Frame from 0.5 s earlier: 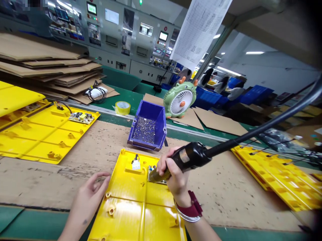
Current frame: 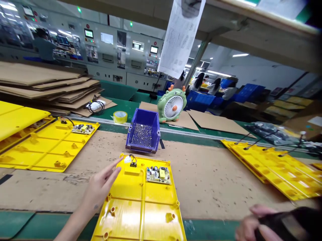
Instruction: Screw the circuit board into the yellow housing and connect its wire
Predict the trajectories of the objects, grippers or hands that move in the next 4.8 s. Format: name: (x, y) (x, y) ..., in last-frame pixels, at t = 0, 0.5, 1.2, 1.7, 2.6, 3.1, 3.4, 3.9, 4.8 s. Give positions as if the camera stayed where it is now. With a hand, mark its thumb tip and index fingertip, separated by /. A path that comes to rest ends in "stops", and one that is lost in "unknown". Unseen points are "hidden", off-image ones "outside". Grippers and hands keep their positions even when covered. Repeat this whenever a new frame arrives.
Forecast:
black electric screwdriver: (287, 226) (221, 213) stops
black wire with white connector: (131, 159) (145, 184) (143, 158) (143, 164) (142, 157) (140, 161) stops
left hand: (119, 169)/(120, 162) (130, 176)/(143, 176) (117, 179)/(114, 174) (114, 179)/(116, 174) (113, 181)/(115, 174) (113, 179)/(115, 174) (113, 180)/(114, 175) stops

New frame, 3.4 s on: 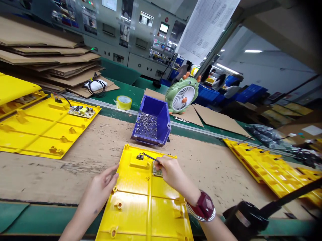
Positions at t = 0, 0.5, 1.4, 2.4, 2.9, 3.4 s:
yellow housing with circuit board: (148, 196) (148, 197) (147, 197) (184, 165) (33, 120) (51, 123)
left hand: (120, 173)/(118, 166) (120, 173)/(119, 167) (119, 174)/(118, 167) (95, 164)/(99, 162) unknown
right hand: (164, 168)/(157, 170) (164, 168)/(158, 171) (158, 165)/(157, 167) unknown

